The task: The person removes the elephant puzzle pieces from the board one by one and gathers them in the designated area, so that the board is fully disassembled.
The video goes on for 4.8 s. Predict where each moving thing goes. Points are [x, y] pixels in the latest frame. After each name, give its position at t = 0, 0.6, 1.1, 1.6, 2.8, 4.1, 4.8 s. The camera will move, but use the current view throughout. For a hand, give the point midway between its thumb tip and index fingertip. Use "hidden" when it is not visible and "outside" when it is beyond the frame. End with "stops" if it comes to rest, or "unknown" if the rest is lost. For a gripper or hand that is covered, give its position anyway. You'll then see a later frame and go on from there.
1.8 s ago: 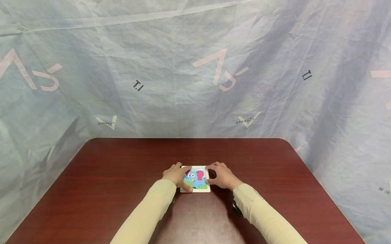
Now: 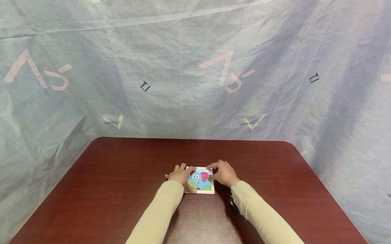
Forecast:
pink and white corner puzzle piece: [208, 172] [208, 172] [208, 172] [208, 172] [209, 173] [212, 171] [221, 169]
right hand: [209, 174] [209, 174] [209, 174] [210, 174] [212, 175] [218, 171] [226, 169]

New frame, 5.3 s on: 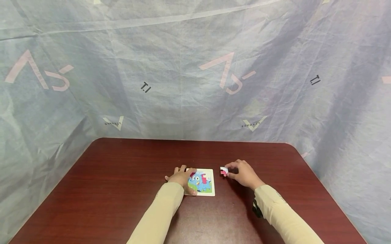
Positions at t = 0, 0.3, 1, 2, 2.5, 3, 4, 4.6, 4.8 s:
right hand: [229, 171] [229, 173] [228, 173] [227, 173] [224, 172] [222, 173] [216, 176] [211, 179] [211, 180]

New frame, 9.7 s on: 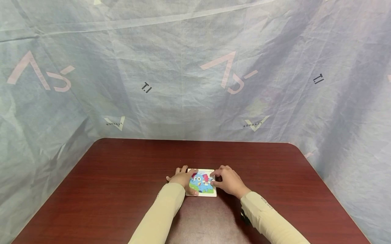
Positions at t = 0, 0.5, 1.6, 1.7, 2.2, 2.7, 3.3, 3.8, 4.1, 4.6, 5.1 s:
pink and blue puzzle piece: [209, 180] [209, 179] [212, 177] [213, 176] [217, 174] [222, 173] [228, 173] [233, 172] [236, 172] stops
right hand: [213, 181] [213, 181] [216, 178] [217, 177] [222, 175] [226, 174] [232, 174] [238, 173] [240, 173] stops

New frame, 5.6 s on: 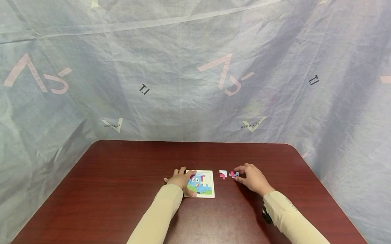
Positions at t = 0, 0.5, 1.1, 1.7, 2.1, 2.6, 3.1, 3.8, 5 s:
right hand: [237, 175] [234, 177] [229, 177] [221, 178] [216, 181] [211, 185] [210, 189] stops

